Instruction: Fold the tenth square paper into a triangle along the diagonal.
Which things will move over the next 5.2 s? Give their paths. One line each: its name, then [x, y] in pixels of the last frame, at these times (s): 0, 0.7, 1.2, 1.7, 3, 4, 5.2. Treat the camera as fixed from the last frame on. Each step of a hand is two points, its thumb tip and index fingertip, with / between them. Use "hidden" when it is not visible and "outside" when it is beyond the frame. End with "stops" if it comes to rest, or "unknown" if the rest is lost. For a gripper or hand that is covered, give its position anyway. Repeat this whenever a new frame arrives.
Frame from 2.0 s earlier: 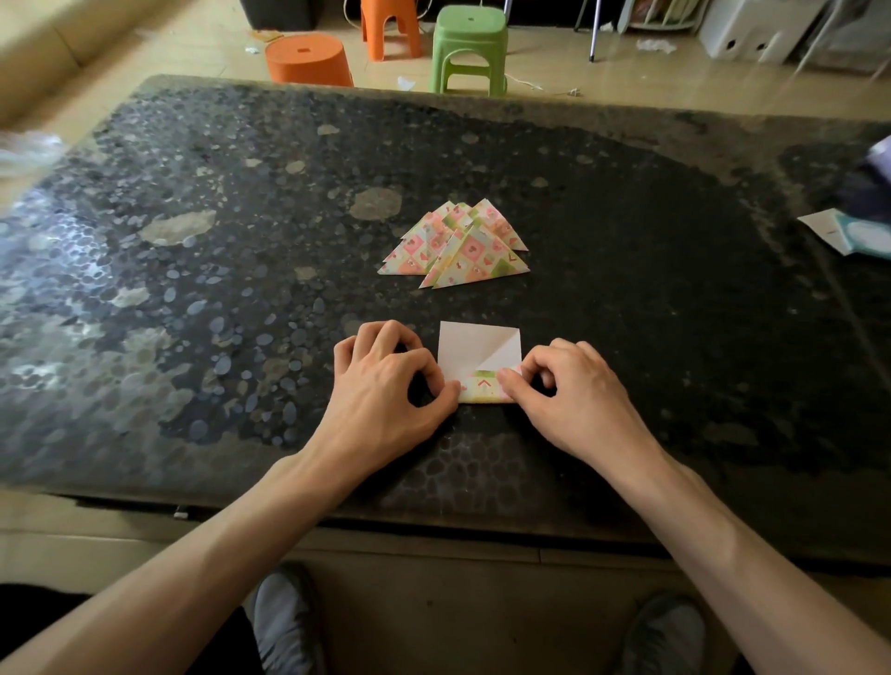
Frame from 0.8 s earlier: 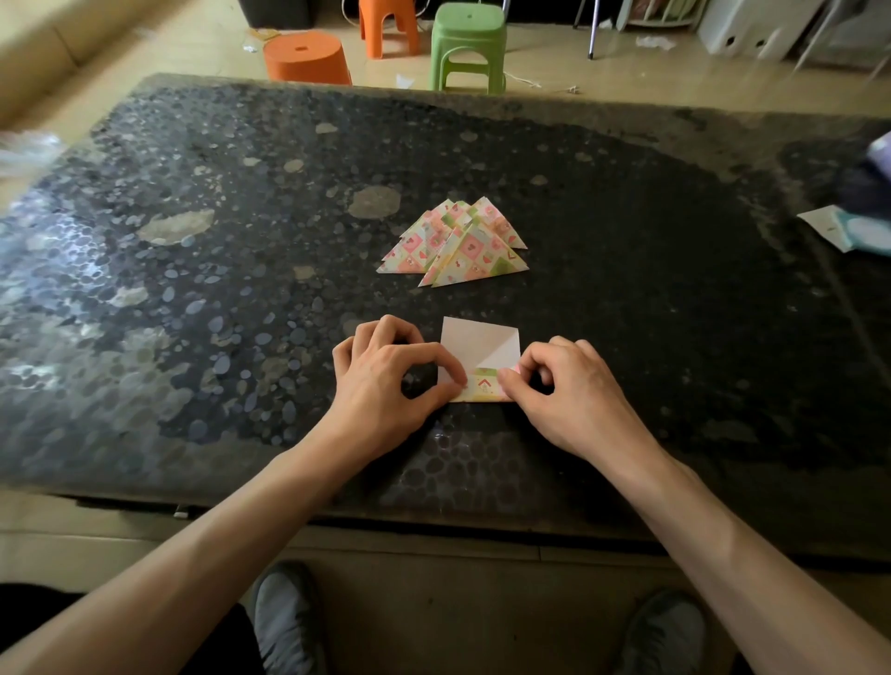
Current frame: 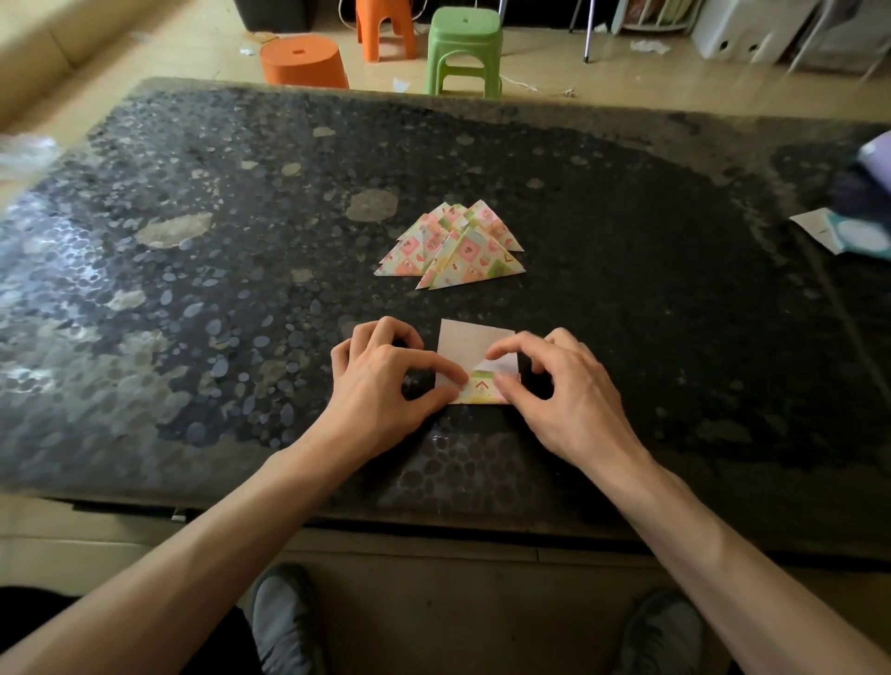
left hand: [460, 386]/[467, 374] [430, 379]/[471, 373] [450, 382]/[467, 372] [460, 388]/[469, 375] [467, 389]/[466, 373] [475, 384]/[468, 373] [471, 371]/[427, 333]
right hand: [493, 372]/[490, 353] [466, 386]/[475, 379] [454, 385]/[481, 383] [446, 392]/[481, 382] [460, 394]/[479, 381] [488, 398]/[498, 333] [502, 399]/[502, 327]

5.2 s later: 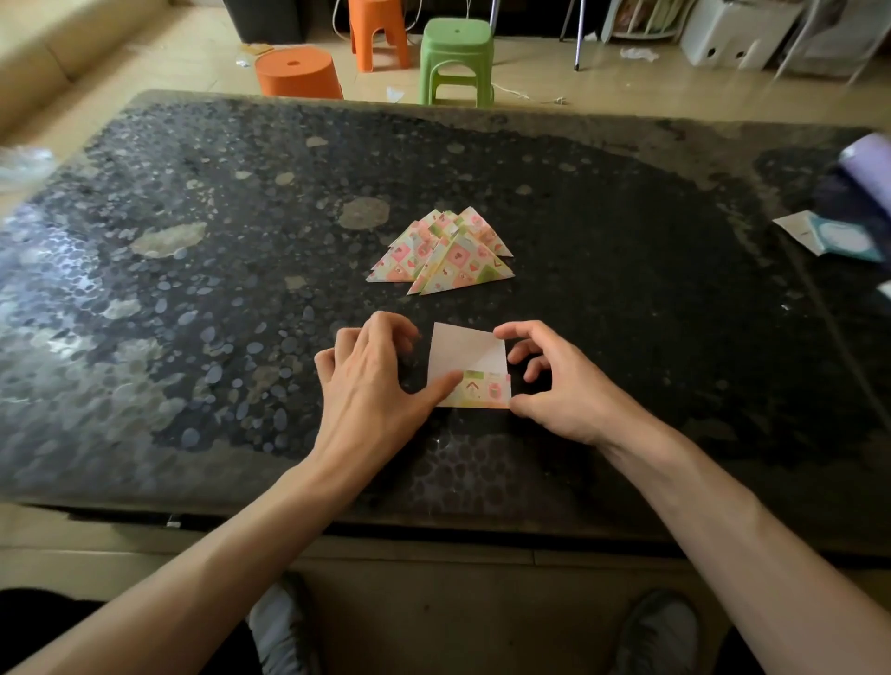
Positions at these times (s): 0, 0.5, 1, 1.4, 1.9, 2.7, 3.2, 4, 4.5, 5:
pastel patterned origami paper: [468, 367] [482, 395] [492, 374] [484, 375] [474, 365] [456, 376] stops
left hand: [460, 374]/[417, 338] [462, 377]/[457, 368] [502, 430]/[480, 362] [448, 404]/[476, 357] [452, 380]/[469, 372] [463, 368]/[446, 361] [446, 350]/[425, 383] [446, 353]/[420, 376] stops
right hand: [492, 401]/[491, 330] [479, 365]/[481, 363] [509, 363]/[531, 318] [479, 395]/[476, 355] [508, 384]/[504, 377] [482, 383]/[486, 384] [478, 381]/[488, 381] [480, 382]/[483, 375] [481, 382]/[479, 378] [470, 388]/[477, 377]

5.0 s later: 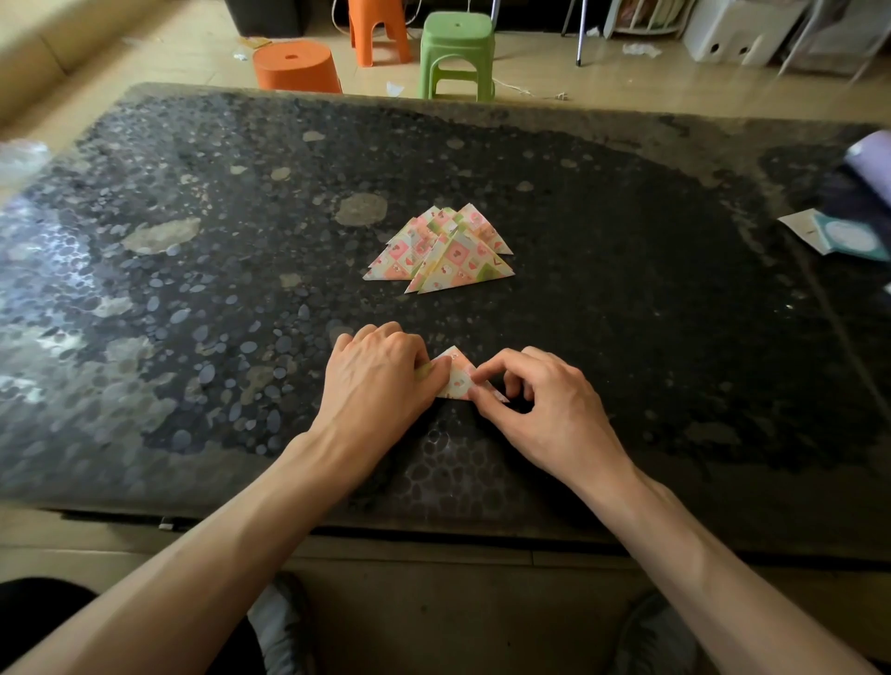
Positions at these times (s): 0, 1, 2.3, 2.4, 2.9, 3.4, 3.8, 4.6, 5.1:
left hand: [444, 354]/[418, 378] [453, 352]/[425, 342] [464, 382]/[468, 344] [462, 382]/[468, 343] [467, 387]/[464, 344] [468, 386]/[465, 343] [469, 385]/[463, 342] [472, 385]/[464, 342] [460, 380]/[465, 346]
right hand: [468, 390]/[476, 379] [468, 393]/[484, 394] [453, 389]/[485, 387] [457, 388]/[484, 388] [463, 388]/[480, 384] [467, 391]/[477, 377] [489, 396]/[493, 338] [466, 383]/[492, 355] [459, 386]/[463, 377]

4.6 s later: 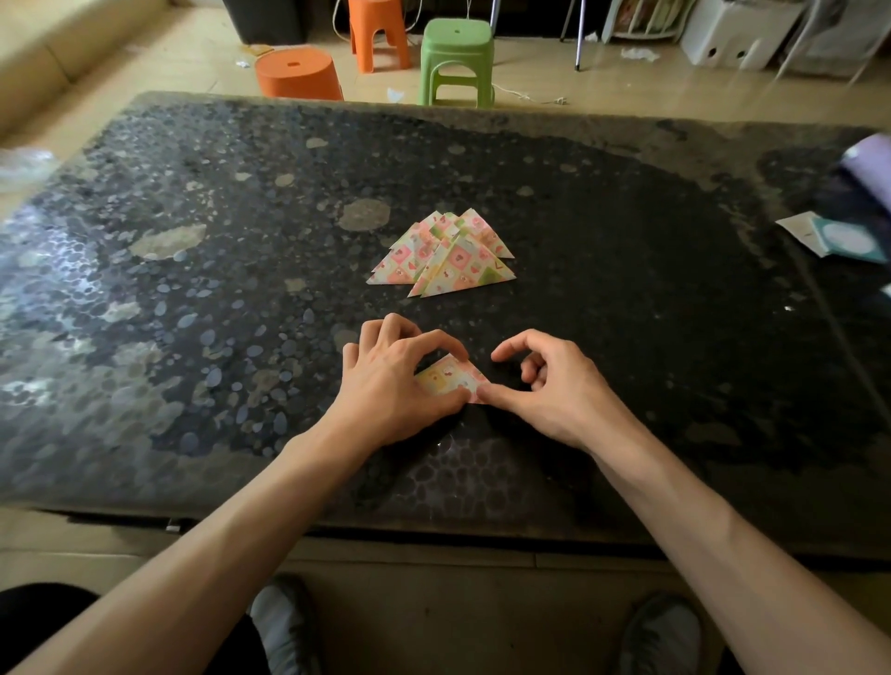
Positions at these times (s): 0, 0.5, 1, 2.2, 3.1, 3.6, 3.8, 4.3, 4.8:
pastel patterned origami paper: [451, 380] [449, 379] [448, 378] [452, 380] [450, 380] [463, 328] [458, 336] [486, 327] [466, 318]
left hand: [474, 388]/[466, 345] [463, 383]/[468, 349] [463, 384]/[456, 347] [424, 387]/[384, 334] [449, 402]/[453, 332] [437, 348]/[435, 349] [420, 329]/[423, 344] [436, 339]/[449, 352] [418, 323]/[431, 341]
right hand: [469, 385]/[495, 357] [462, 388]/[465, 379] [450, 388]/[468, 382] [452, 392]/[468, 382] [460, 384]/[474, 361] [480, 341]/[485, 320] [477, 342]/[474, 326] [461, 340]/[465, 358] [507, 303]/[505, 317]

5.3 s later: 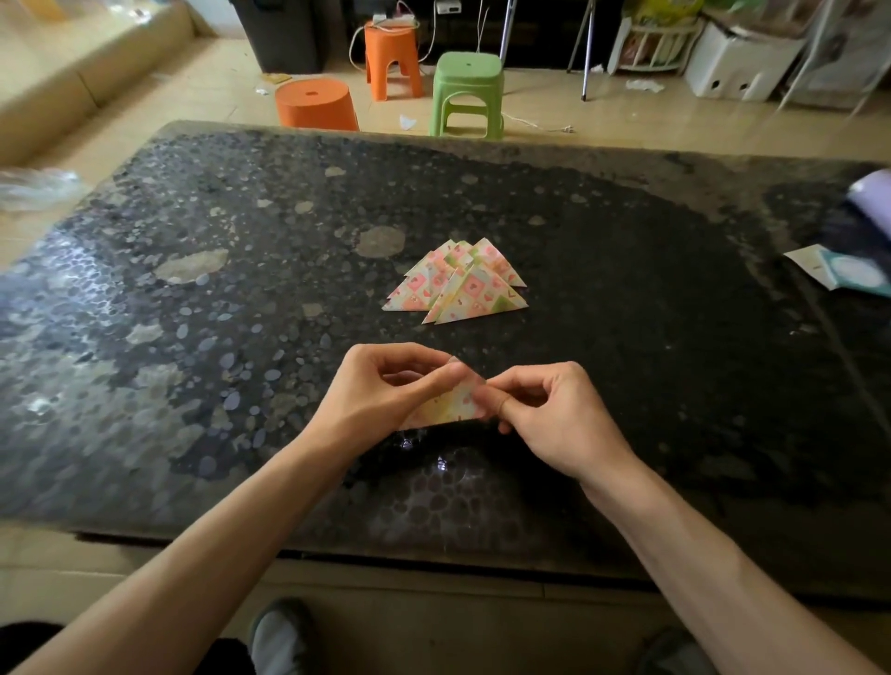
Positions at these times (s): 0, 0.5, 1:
pastel patterned origami paper: [454, 399] [457, 385] [450, 317]
left hand: [461, 365]/[461, 366] [451, 367]/[454, 368] [387, 333]/[392, 304]
right hand: [474, 390]/[469, 393] [481, 369]/[476, 372] [475, 324]/[476, 316]

